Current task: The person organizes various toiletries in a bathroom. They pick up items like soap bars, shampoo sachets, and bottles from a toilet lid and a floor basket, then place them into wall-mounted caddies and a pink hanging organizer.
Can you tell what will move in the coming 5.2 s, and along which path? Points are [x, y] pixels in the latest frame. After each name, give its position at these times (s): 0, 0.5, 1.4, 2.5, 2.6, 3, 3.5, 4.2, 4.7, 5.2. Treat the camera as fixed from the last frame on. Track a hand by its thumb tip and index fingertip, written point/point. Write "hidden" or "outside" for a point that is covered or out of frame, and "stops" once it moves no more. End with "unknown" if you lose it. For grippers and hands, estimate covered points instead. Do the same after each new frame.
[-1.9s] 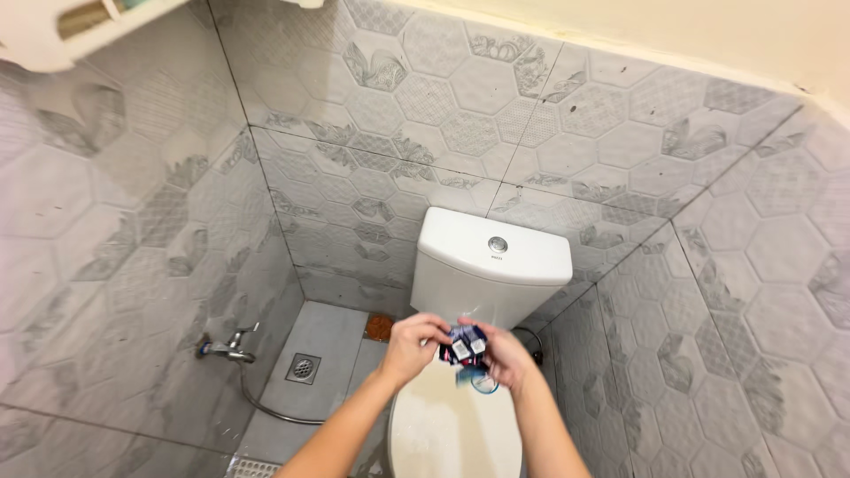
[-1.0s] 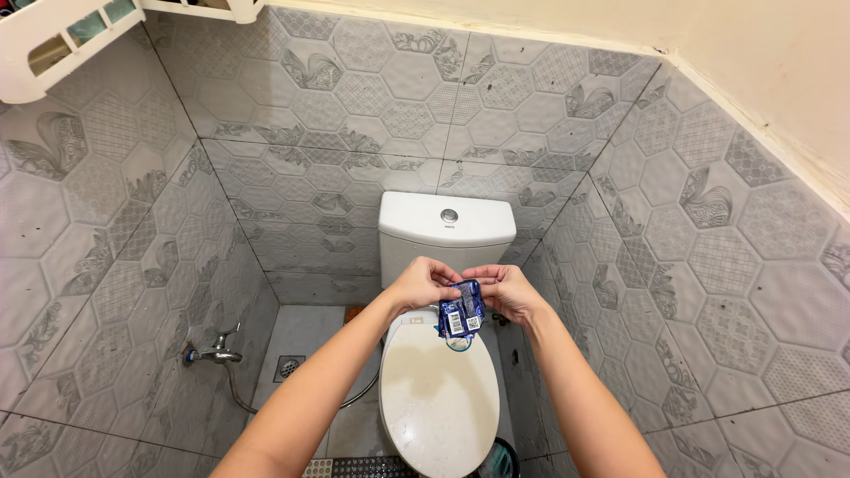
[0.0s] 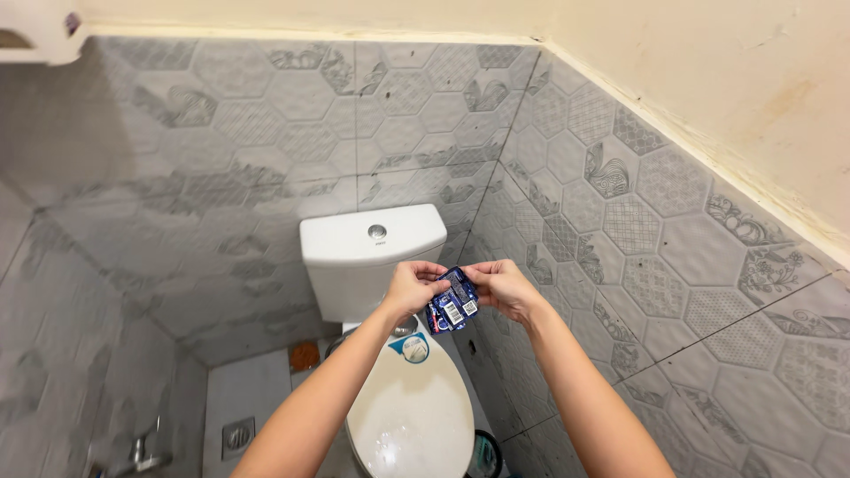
bunch of dark blue sachets: [452, 301] [446, 288] [525, 370] hidden hidden hidden hidden hidden hidden hidden
left hand: [448, 283]/[446, 274] [441, 265]/[441, 258] [507, 344]/[513, 338] unknown
right hand: [466, 271]/[457, 272] [446, 289]/[446, 295] [523, 365]/[537, 362] unknown

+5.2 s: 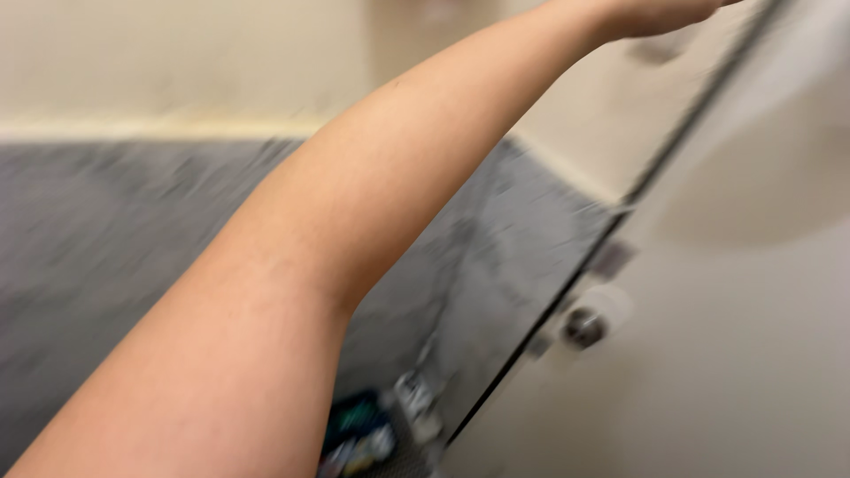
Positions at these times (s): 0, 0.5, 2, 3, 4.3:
dark teal caddy basket with supplies: [356, 436] [356, 436] [356, 436] [275, 464] [252, 456]
left hand: [705, 21]/[685, 36] [282, 312]/[278, 318] outside outside outside
right hand: outside/[718, 5] [297, 297]/[306, 320] [278, 455]/[278, 459] outside/[312, 473] outside

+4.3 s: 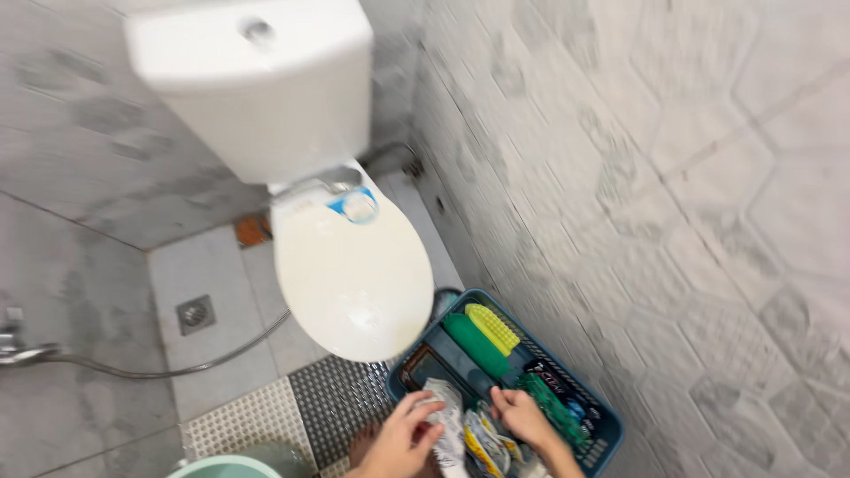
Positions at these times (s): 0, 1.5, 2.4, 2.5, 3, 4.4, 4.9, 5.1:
dark teal caddy basket with supplies: [502, 396] [353, 230] [369, 230] stops
white refill pouch: [446, 422] [345, 273] hidden hidden hidden hidden hidden hidden
left hand: [440, 429]/[443, 407] [328, 276]/[310, 269] [416, 212]/[421, 196] [456, 190]/[465, 174] unknown
right hand: [492, 389]/[495, 414] [343, 227]/[353, 231] [453, 202]/[450, 207] [492, 175]/[492, 183] unknown

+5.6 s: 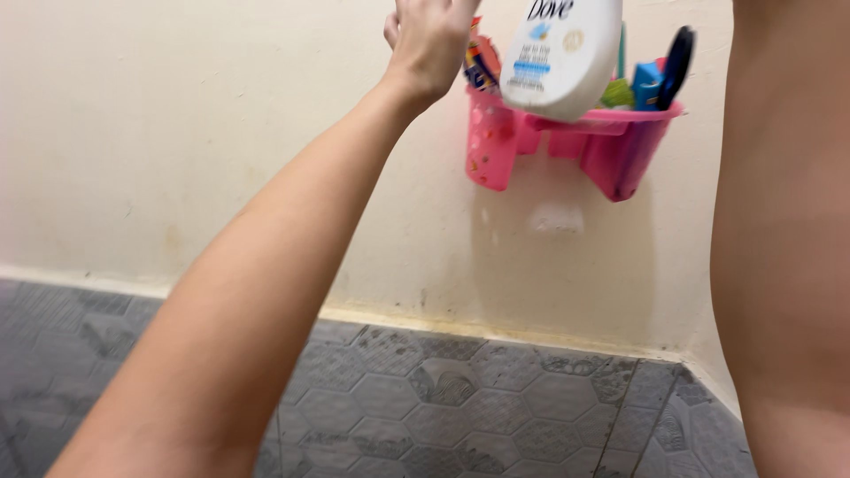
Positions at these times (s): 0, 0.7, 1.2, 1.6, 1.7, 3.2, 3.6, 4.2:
white Dove bottle: [563, 53] [130, 359] outside outside outside outside outside outside
blue pump dispenser top: [367, 123] [102, 280] outside outside outside outside outside outside
left hand: outside/[467, 7] [159, 347]/[145, 321] outside outside outside outside outside outside
right hand: outside [148, 352]/[137, 284] outside outside outside outside outside outside

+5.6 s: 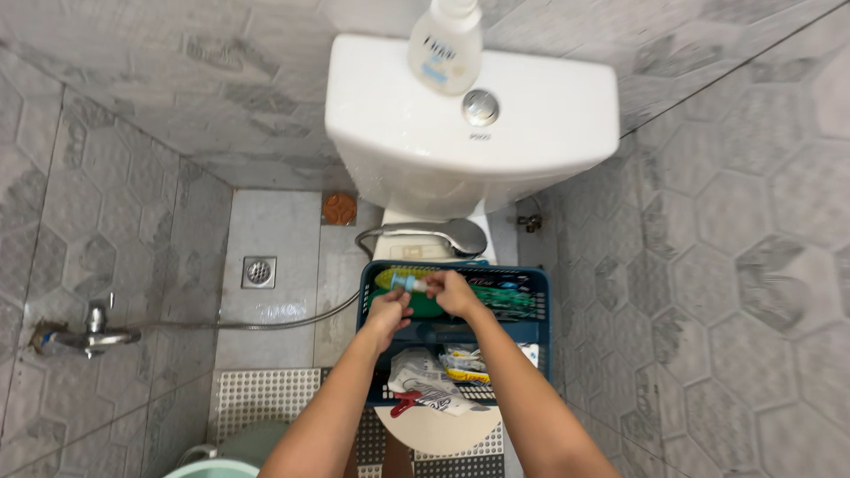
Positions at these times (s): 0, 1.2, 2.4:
white refill pouch: [425, 381] [418, 366] [471, 244]
red clothespin clip: [404, 401] [410, 377] [395, 283]
left hand: [410, 294]/[407, 288] [385, 396]/[394, 379] [388, 300]/[394, 275]
right hand: [433, 290]/[424, 283] [458, 395]/[433, 379] [519, 244]/[499, 235]

